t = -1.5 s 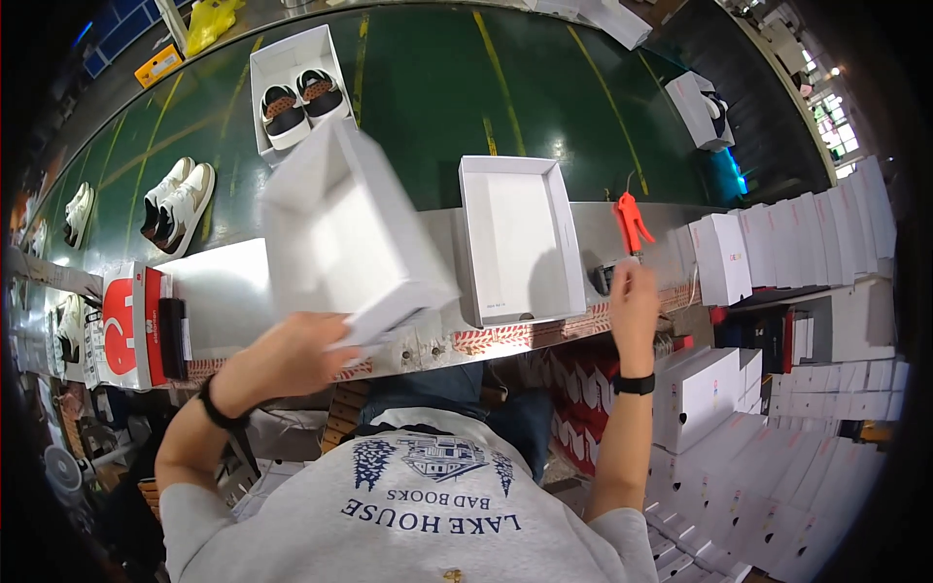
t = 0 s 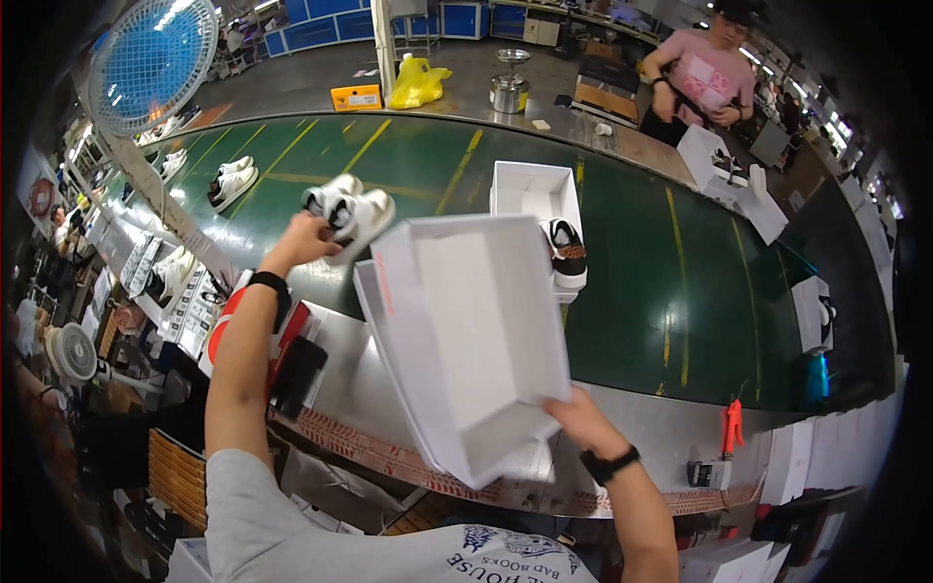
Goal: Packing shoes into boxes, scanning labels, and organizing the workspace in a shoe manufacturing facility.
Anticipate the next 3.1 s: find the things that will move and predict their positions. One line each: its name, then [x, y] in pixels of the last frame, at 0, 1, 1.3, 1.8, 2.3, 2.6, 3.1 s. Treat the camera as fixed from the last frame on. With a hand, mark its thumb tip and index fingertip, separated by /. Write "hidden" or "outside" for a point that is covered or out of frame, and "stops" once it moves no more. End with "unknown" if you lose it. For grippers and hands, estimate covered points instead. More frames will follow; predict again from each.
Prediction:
open white shoe box: [469, 343] [451, 196] [451, 196] [434, 188] [472, 183] [634, 199] hidden
white shoe box lid: [391, 357] [440, 267] [440, 267] [422, 258] hidden hidden hidden
pair of white and black sneakers: [350, 216] [455, 199] [454, 194] [424, 203] [459, 196] hidden hidden
open white shoe box with sneakers: [542, 219] [542, 219] [557, 231] [513, 202] [545, 217] [545, 217] hidden
left hand: [336, 251]/[326, 239] [435, 247]/[422, 233] [438, 220]/[426, 199] [383, 223]/[396, 230] [407, 212]/[417, 218] [574, 346]/[577, 353] outside
right hand: [542, 402]/[531, 392] [593, 321]/[592, 319] [602, 275]/[588, 273] [557, 232]/[552, 232] [620, 399]/[592, 392] [607, 557]/[593, 553] outside

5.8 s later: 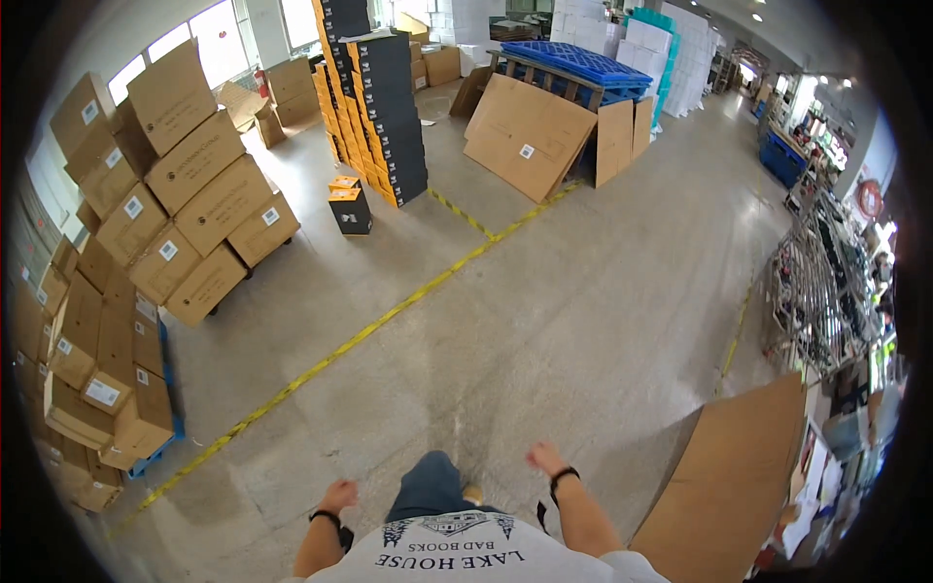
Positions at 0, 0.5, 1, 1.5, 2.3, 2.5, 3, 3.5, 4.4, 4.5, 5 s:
white plastic strapping: hidden hidden hidden [435, 104] [435, 104] [435, 104] [439, 112] [437, 104] [435, 76] [439, 77] [429, 99]
left hand: [351, 485]/[355, 488] [372, 319]/[371, 323] [464, 161]/[465, 169] [452, 113]/[451, 118] [406, 128]/[406, 130] [404, 116]/[406, 118] [421, 101]/[421, 103] [424, 89]/[423, 90] [425, 78]/[425, 82] [425, 75]/[424, 77] [398, 75]/[395, 79]
right hand: [528, 453]/[527, 456] [551, 356]/[552, 360] [520, 182]/[519, 185] [500, 130]/[499, 135] [441, 111]/[440, 112] [445, 120]/[444, 121] [446, 122]/[446, 123] [437, 106]/[437, 108] [436, 78]/[434, 76] [447, 79]/[444, 78] [487, 115]/[489, 117]

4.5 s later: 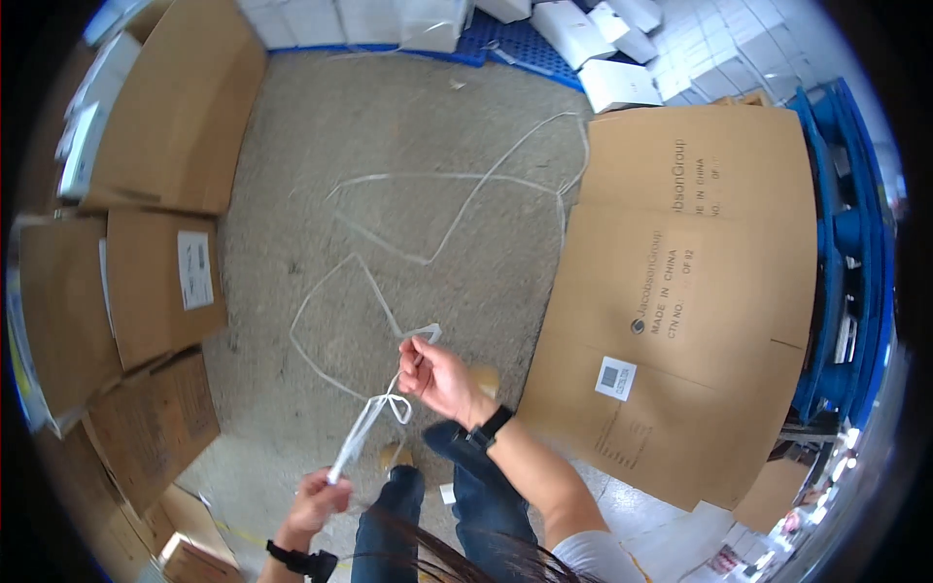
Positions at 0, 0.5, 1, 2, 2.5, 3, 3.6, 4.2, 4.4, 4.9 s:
white plastic strapping: [373, 382] [296, 295] [351, 182] outside outside outside outside outside outside outside
white plastic strap loop: [474, 187] [473, 197] [492, 57] hidden hidden hidden hidden hidden hidden hidden
left hand: [344, 486]/[345, 489] [224, 514]/[227, 511] [305, 243]/[309, 253] outside outside outside outside outside outside outside
right hand: [422, 337]/[405, 351] [552, 235]/[559, 236] [473, 132]/[467, 137] outside outside outside outside outside [682, 32]/[679, 31] outside

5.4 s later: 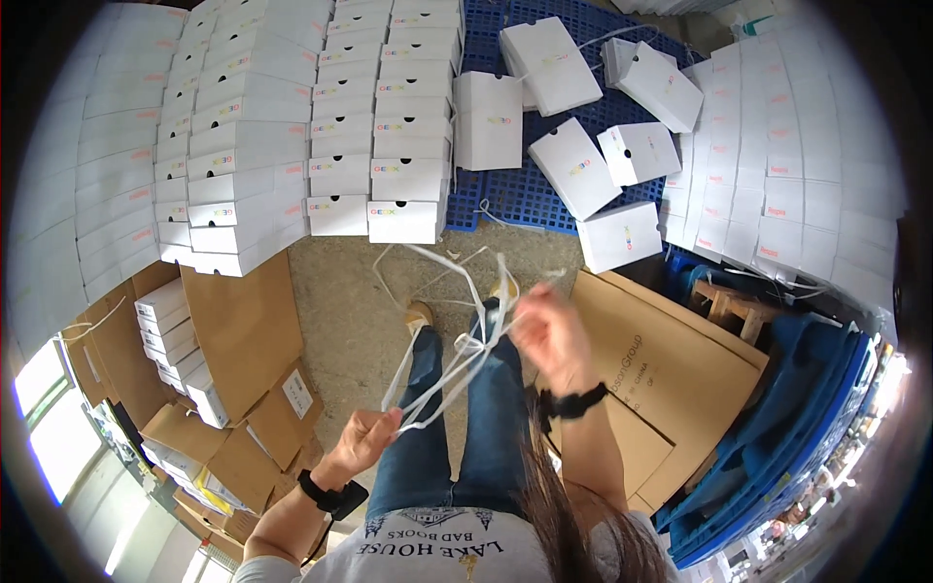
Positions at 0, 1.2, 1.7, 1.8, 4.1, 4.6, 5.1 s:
white plastic strapping: [459, 353] [478, 352] [436, 257] [453, 236] hidden hidden hidden
left hand: [393, 410]/[381, 444] [199, 515]/[201, 513] [206, 446]/[212, 446] [222, 422]/[228, 423] unknown
right hand: [526, 297]/[535, 295] [524, 219]/[527, 234] [456, 168]/[461, 172] [473, 127]/[474, 134] unknown

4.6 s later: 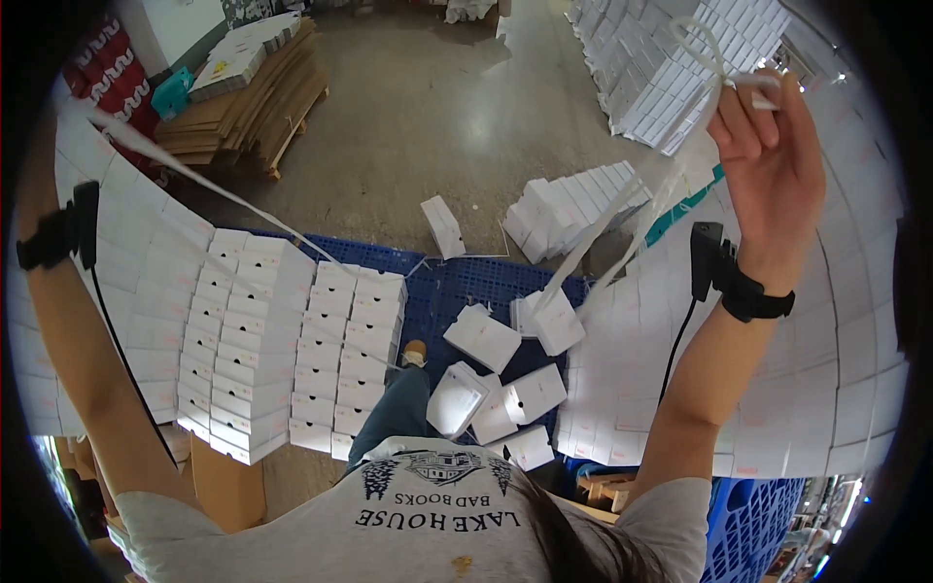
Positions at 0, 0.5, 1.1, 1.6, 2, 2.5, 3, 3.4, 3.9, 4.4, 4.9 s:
white plastic strapping: [656, 168] [381, 114] [388, 134] [414, 86] [398, 26] outside outside outside outside outside outside
closed white GEOX shoe box: [443, 227] [337, 75] [437, 172] stops
right hand: [791, 92]/[767, 99] outside [414, 54]/[409, 60] [481, 22]/[481, 12] [501, 10]/[492, 17] outside outside outside outside outside outside

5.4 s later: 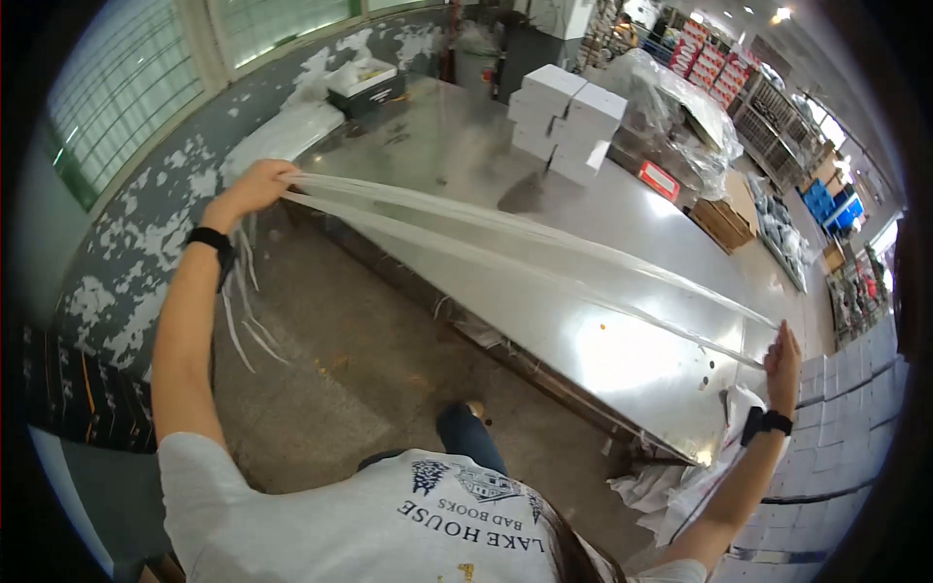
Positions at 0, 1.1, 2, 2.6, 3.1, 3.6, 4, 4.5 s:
white plastic strapping: [510, 248] [547, 222] [547, 222] hidden hidden hidden hidden hidden
left hand: [284, 186]/[289, 181] [457, 144]/[463, 127] [558, 461]/[554, 456] outside outside outside unknown
right hand: [784, 324]/[782, 339] [701, 317]/[706, 330] outside unknown

